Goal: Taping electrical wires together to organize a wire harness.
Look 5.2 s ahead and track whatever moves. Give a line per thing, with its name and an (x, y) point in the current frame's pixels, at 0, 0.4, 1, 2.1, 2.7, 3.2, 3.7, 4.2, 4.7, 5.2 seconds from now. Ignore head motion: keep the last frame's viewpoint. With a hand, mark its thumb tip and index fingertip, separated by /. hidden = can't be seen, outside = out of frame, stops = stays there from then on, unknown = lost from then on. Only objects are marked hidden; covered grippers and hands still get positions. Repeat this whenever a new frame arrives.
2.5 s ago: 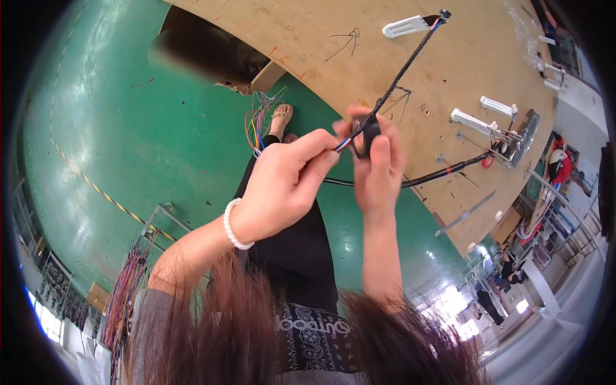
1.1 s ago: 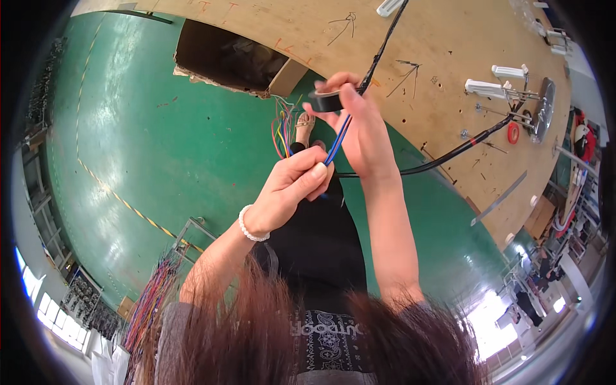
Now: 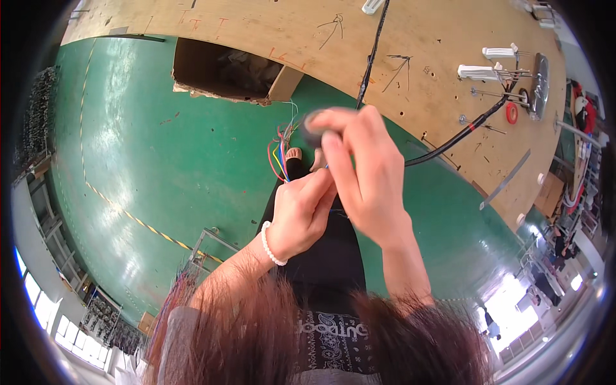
black electrical tape roll: (316, 128) (346, 155) (342, 159) (306, 166) (298, 174) (321, 220) (311, 209) (300, 202) (286, 204) (276, 226)
black-wrapped multicolored wire harness: (325, 169) (332, 165) (320, 195) (322, 204) (317, 209) (318, 218) (309, 215) (305, 218) (305, 224) (305, 211)
left hand: (335, 186)/(333, 186) (324, 182)/(326, 182) (316, 211)/(319, 223) (315, 220)/(315, 228) (316, 230)/(310, 239) (313, 230)/(305, 234) (306, 232)/(300, 234) (303, 235)/(296, 235) (308, 242)/(303, 235) (301, 247)/(299, 229)
right hand: (331, 143)/(343, 132) (351, 148)/(336, 149) (341, 171)/(336, 160) (326, 157)/(322, 144) (303, 174)/(334, 148) (313, 221)/(316, 212) (308, 218)/(310, 199) (305, 206)/(302, 197) (294, 205)/(315, 187) (286, 243)/(292, 229)

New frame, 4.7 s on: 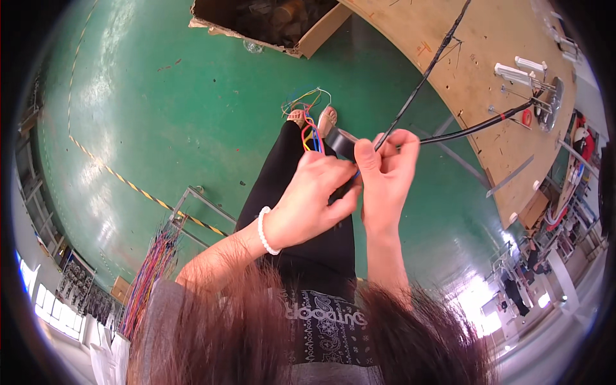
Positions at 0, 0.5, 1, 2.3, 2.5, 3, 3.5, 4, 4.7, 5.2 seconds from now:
black electrical tape roll: (343, 144) (329, 167) (357, 198) (329, 162) (335, 164) (339, 176) (331, 160) (326, 135) (328, 134) (334, 138)
black-wrapped multicolored wire harness: (358, 171) (356, 157) (351, 174) (344, 192) (353, 192) (352, 185) (354, 175) (340, 164) (338, 166) (347, 168)
left hand: (354, 194)/(349, 185) (344, 200)/(347, 178) (338, 193)/(340, 180) (319, 180)/(352, 188) (335, 190)/(357, 183) (346, 188)/(359, 183) (347, 193)/(349, 185) (328, 182)/(353, 171) (331, 165)/(346, 173) (344, 176)/(345, 172)
right hand: (358, 145)/(375, 132) (340, 189)/(348, 174) (354, 202)/(348, 188) (355, 209)/(372, 183) (341, 216)/(363, 192) (335, 231)/(362, 182) (352, 180)/(356, 169) (375, 120)/(363, 123) (381, 127)/(364, 131) (386, 116)/(374, 125)

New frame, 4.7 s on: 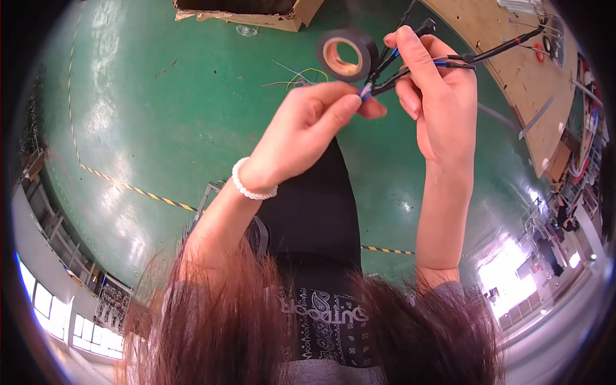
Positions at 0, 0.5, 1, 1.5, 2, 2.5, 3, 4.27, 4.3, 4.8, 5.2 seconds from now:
black electrical tape roll: (347, 54) (355, 60) (353, 64) (354, 76) (363, 123) (354, 78) (384, 86) (369, 99) (365, 98) stops
black-wrapped multicolored wire harness: (368, 90) (377, 93) (374, 89) (380, 94) (393, 98) (388, 93) (402, 93) (395, 105) (393, 107) (383, 109) (381, 116)
left hand: (358, 91)/(378, 102) (377, 100)/(376, 101) (369, 96)/(376, 125) (369, 97)/(370, 132) (394, 156)/(388, 135) (388, 112)/(374, 135) (377, 83)/(363, 138) (377, 119)/(393, 139) (374, 114)/(392, 139) (364, 125)/(372, 162) (362, 125)/(372, 169)
right hand: (407, 31)/(388, 45) (408, 26)/(396, 41) (401, 27)/(392, 36) (397, 97)/(345, 68) (356, 157)/(377, 126) (457, 68)/(437, 32) (430, 86)/(423, 82) (439, 66)/(416, 65) (429, 63)/(404, 65) (434, 42)/(405, 49) (423, 92)/(388, 63)

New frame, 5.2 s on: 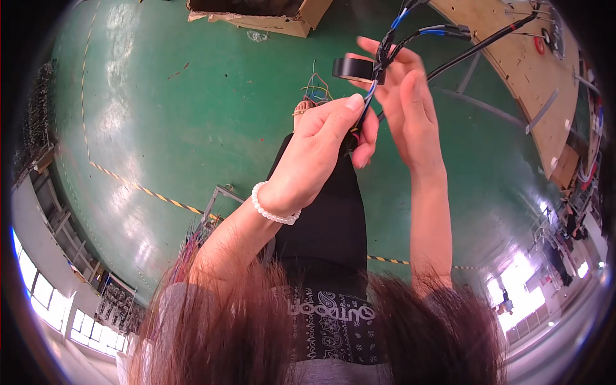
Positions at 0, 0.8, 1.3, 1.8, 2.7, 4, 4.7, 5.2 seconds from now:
black electrical tape roll: (356, 69) (346, 79) (395, 125) (341, 88) (355, 114) (364, 155) (395, 119) (330, 90)
black-wrapped multicolored wire harness: (374, 85) (379, 82) (373, 99) (365, 109) (367, 121) (365, 120) (349, 116) (345, 112)
left hand: (356, 93)/(368, 139) (363, 119)/(352, 132) (360, 138)/(354, 139) (364, 139)/(356, 146) (365, 149)/(363, 161) (352, 152)/(352, 140) (328, 125)/(331, 160) (336, 131)/(339, 163)
right hand: (413, 58)/(380, 39) (369, 85)/(378, 75) (384, 119)/(385, 113) (361, 88)/(336, 81) (393, 114)/(355, 104) (385, 157)/(381, 160) (430, 104)/(385, 105) (361, 95)/(370, 81)

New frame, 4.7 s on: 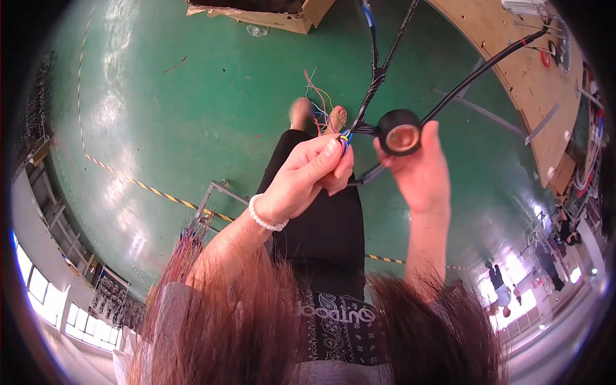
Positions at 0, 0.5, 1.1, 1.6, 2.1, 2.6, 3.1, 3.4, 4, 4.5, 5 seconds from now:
black electrical tape roll: (398, 133) (335, 102) (374, 137) (365, 139) (405, 164) (368, 153) (361, 117) (367, 129) (357, 143) (373, 149) (387, 168)
black-wrapped multicolored wire harness: (352, 129) (349, 126) (361, 132) (386, 155) (384, 148) (390, 129) (375, 151) (387, 152) (384, 155) (378, 153) (385, 155)
left hand: (331, 139)/(332, 173) (339, 147)/(340, 177) (355, 152)/(344, 176) (385, 173)/(382, 181) (372, 171)/(368, 166) (376, 168)/(380, 151) (372, 174)/(341, 137) (367, 168)/(377, 146) (383, 171)/(357, 157) (374, 166)/(375, 174) (372, 171)/(368, 158)
right hand: (436, 120)/(389, 116) (369, 113)/(379, 98) (382, 146)/(358, 129) (395, 130)/(413, 110) (417, 162)/(392, 169) (415, 148)/(398, 123) (380, 157)/(379, 144) (377, 174)/(380, 181) (414, 163)/(424, 159) (384, 182)/(378, 141) (380, 189)/(380, 163)

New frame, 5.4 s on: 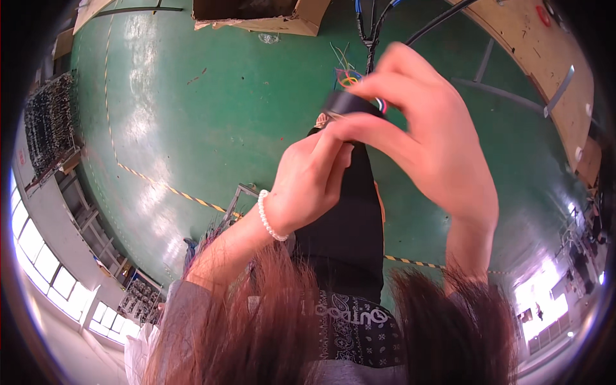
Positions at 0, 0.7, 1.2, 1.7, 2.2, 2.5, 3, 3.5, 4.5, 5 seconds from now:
black electrical tape roll: (352, 108) (317, 106) (385, 124) (393, 93) (371, 102) (374, 102) (355, 161) (345, 95) (365, 120) hidden
black-wrapped multicolored wire harness: (350, 130) (345, 118) (345, 122) (354, 114) (360, 128) (369, 127) (349, 127) (352, 124) (343, 126) (336, 117)
left hand: (347, 152)/(354, 131) (334, 116)/(329, 165) (345, 143)/(330, 159) (341, 145)/(329, 149) (353, 145)/(339, 156) (359, 138)/(338, 173) (344, 138)/(318, 153) (350, 143)/(328, 159) (346, 144)/(326, 160) (327, 138)/(311, 140)
right hand: (347, 135)/(362, 97) (338, 135)/(335, 100) (369, 156)/(388, 115) (380, 99)/(389, 105) (411, 123)/(410, 126) (369, 153)/(386, 82) (370, 162)/(352, 132) (395, 87)/(351, 63) (380, 113)/(364, 80) (351, 183)/(348, 189)

